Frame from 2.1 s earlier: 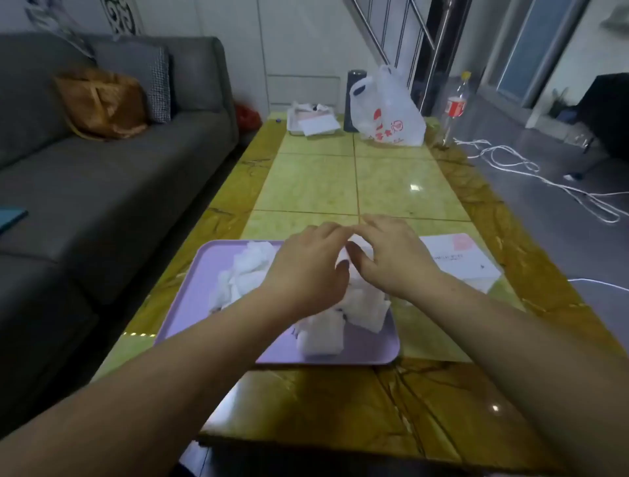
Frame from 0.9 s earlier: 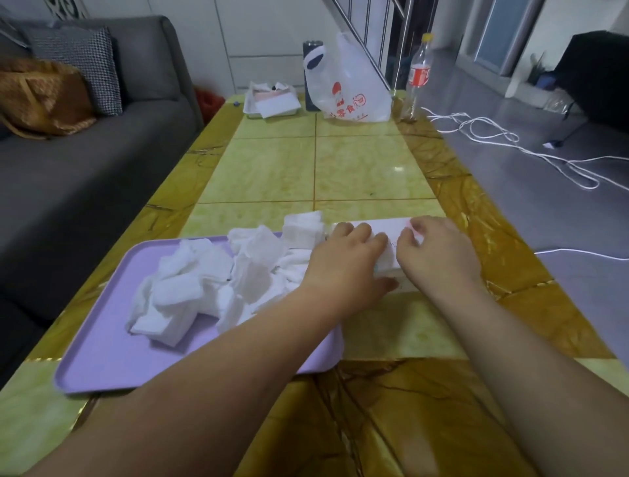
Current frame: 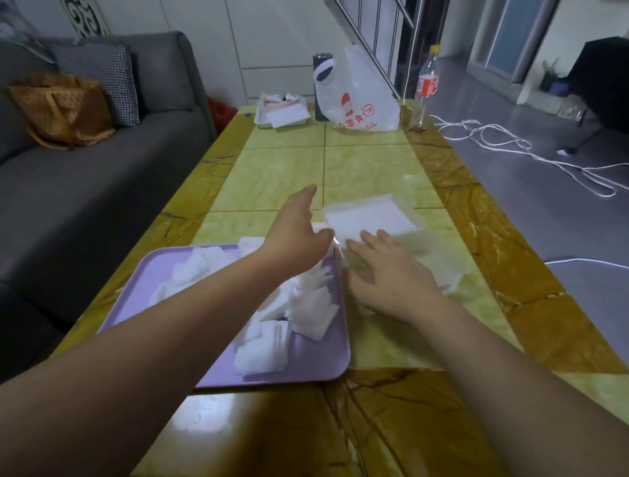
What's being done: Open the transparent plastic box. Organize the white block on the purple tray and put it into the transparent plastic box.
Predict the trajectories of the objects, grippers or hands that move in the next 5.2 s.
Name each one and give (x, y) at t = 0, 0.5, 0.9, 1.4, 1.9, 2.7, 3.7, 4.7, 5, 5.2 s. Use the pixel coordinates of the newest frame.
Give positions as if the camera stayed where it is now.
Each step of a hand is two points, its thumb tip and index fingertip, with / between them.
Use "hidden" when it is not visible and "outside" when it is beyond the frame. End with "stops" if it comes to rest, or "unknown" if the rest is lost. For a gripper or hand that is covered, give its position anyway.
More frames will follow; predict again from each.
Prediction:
stack of white cotton pads: (313, 311) (315, 316) (298, 280) (302, 280) (294, 287) (314, 287) (311, 277) (308, 282) stops
left hand: (332, 229)/(314, 185) (332, 335)/(318, 300) (293, 297)/(296, 281) (284, 271)/(297, 272) (280, 268)/(302, 273) (299, 283)/(296, 276) (296, 278)/(293, 290) (292, 273)/(286, 287) (301, 275)/(285, 298) (296, 272)/(276, 296)
right hand: (347, 269)/(350, 235) (309, 269)/(305, 269) (333, 278)/(309, 246) (310, 268)/(306, 267) (295, 286)/(290, 265) (317, 267)/(303, 267) (327, 249)/(305, 257) (310, 271)/(296, 259) (307, 269)/(294, 258) (298, 285)/(294, 264)

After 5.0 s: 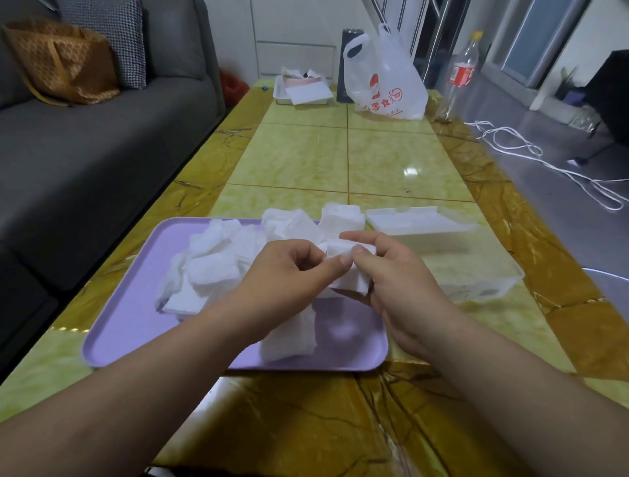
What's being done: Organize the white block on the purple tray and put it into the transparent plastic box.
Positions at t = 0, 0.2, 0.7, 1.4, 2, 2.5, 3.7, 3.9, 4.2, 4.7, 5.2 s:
stack of white cotton pads: (349, 267) (347, 265) (374, 250) (360, 248) (335, 265) (337, 263) (343, 283) (343, 281) (347, 264) (346, 261) (336, 271)
left hand: (346, 256)/(323, 279) (339, 252)/(313, 277) (330, 296)/(324, 268) (315, 255)/(331, 230) (332, 266)/(322, 233) (336, 271)/(330, 259) (305, 320)/(309, 295) (298, 301)/(300, 297) (292, 255)/(292, 247) (322, 266)/(322, 252) (325, 265)/(312, 252)
right hand: (350, 250)/(338, 237) (339, 267)/(336, 244) (377, 243)/(373, 232) (363, 246)/(367, 236) (354, 258)/(334, 248) (344, 277)/(336, 253) (341, 281)/(347, 271) (339, 279)/(345, 270) (344, 269)/(348, 256) (338, 274)/(334, 253) (334, 277)/(332, 251)

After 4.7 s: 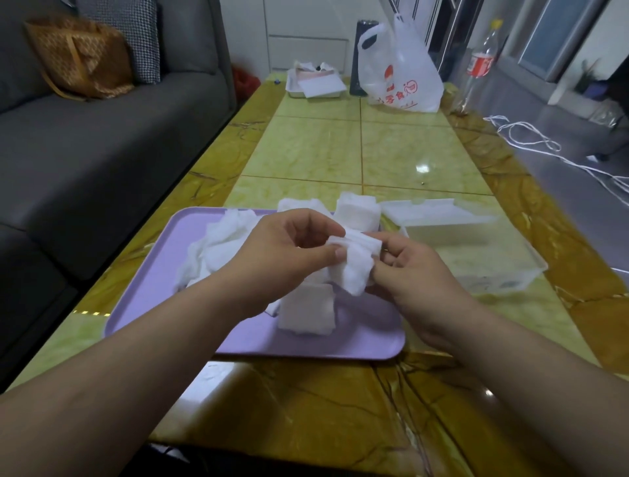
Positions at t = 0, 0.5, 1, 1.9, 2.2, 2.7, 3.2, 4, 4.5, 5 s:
stack of white cotton pads: (364, 250) (353, 260) (357, 271) (357, 276) (361, 268) (359, 257) (356, 252) (355, 264) (359, 268) (360, 250)
left hand: (340, 253)/(340, 240) (343, 253)/(330, 240) (358, 278)/(353, 266) (316, 310)/(314, 274) (310, 290)/(304, 265) (340, 260)/(335, 258) (342, 251)/(330, 257) (323, 288)/(317, 273) (304, 295)/(310, 282) (333, 284)/(334, 267)
right hand: (356, 263)/(351, 242) (352, 265)/(350, 240) (362, 279)/(358, 229) (354, 281)/(352, 254) (359, 272)/(359, 247) (354, 271)/(356, 240) (363, 259)/(357, 234) (351, 268)/(357, 241) (353, 269)/(358, 244) (353, 266)/(351, 242)

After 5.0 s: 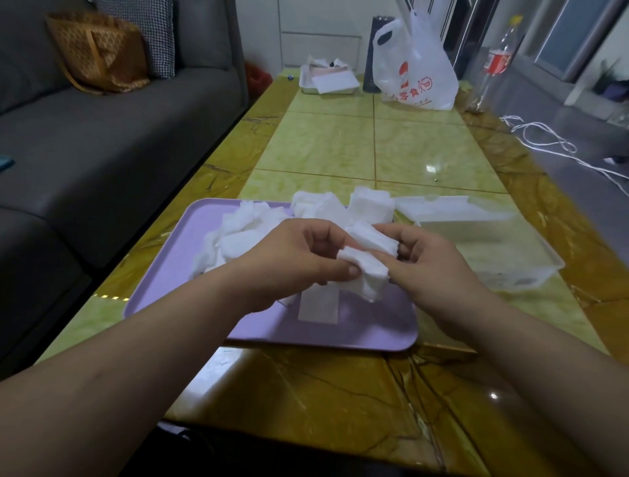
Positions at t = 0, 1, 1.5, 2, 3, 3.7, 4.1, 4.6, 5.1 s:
stack of white cotton pads: (374, 242) (361, 276) (371, 249) (369, 249) (356, 280) (365, 253) (425, 221) (480, 232) (451, 227)
left hand: (348, 275)/(349, 258) (326, 301)/(335, 278) (359, 287)/(348, 275) (361, 246)/(336, 259) (348, 297)/(346, 268) (363, 277)/(347, 263) (414, 235)/(405, 230) (445, 240)/(428, 222) (444, 241)/(426, 231)
right hand: (368, 257)/(366, 234) (362, 288)/(354, 251) (354, 273)/(369, 246) (372, 262)/(369, 239) (375, 293)/(349, 258) (362, 283)/(359, 226) (420, 238)/(407, 225) (465, 232)/(487, 223) (437, 244)/(444, 214)

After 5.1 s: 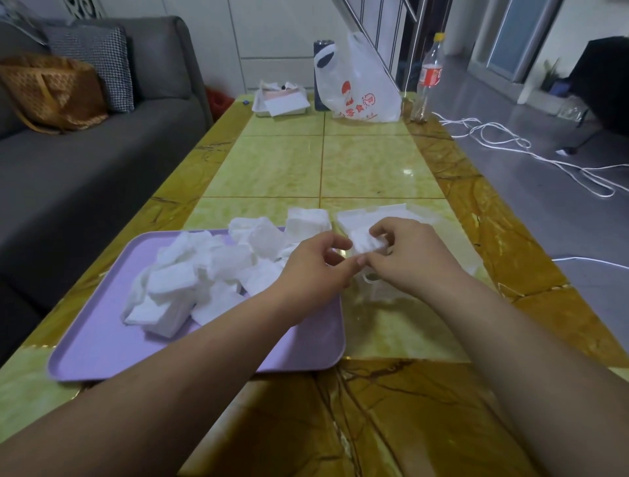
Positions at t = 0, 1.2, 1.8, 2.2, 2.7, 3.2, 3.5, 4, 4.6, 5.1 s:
stack of white cotton pads: (369, 241) (326, 252) stops
stack of white cotton pads: (292, 253) (289, 267) (285, 282) (293, 294) (289, 267) (299, 267) (318, 255) (328, 249) (298, 269) (297, 273)
left hand: (366, 254)/(353, 245) (269, 273)/(269, 266) (271, 281)/(279, 263) (291, 307)/(289, 287) (277, 278)/(282, 256) (275, 265)/(280, 275) (296, 307)/(297, 276) (277, 281)/(277, 281) (271, 273)/(270, 269) (280, 270)/(273, 254)
right hand: (363, 258)/(371, 227) (294, 285)/(301, 244) (291, 300)/(287, 291) (318, 289)/(298, 275) (289, 273)/(288, 255) (297, 261)/(280, 246) (327, 246)/(313, 233) (336, 239)/(324, 225) (302, 273)/(283, 257) (305, 278)/(286, 256)

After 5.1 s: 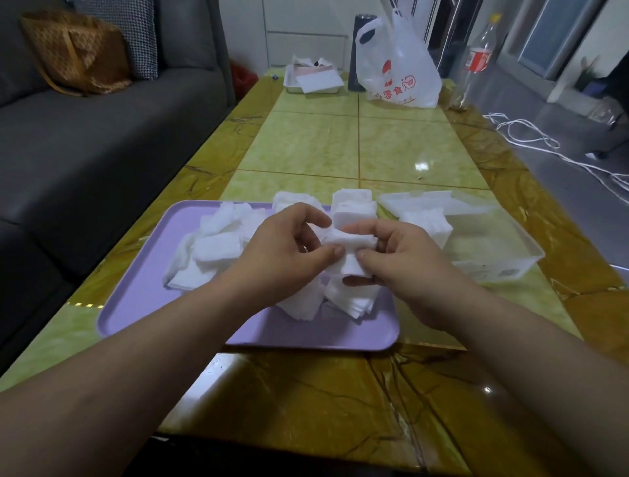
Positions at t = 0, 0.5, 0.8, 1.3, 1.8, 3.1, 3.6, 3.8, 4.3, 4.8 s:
stack of white cotton pads: (350, 252) (368, 242) (379, 236) (378, 237) (358, 242) (375, 237) (364, 244) (367, 249) (344, 254) (356, 247)
left hand: (338, 247)/(331, 229) (349, 287)/(349, 264) (347, 296)/(349, 266) (336, 244)/(342, 235) (334, 241)/(338, 238) (337, 251)/(324, 251) (342, 265)/(340, 240) (330, 257)/(338, 240) (344, 265)/(337, 246) (336, 271)/(335, 250)
right hand: (361, 257)/(343, 233) (383, 229)/(366, 213) (395, 225)/(385, 203) (394, 225)/(382, 207) (366, 248)/(351, 223) (387, 236)/(376, 216) (364, 246)/(356, 227) (360, 246)/(354, 227) (356, 235)/(338, 237) (360, 242)/(352, 225)

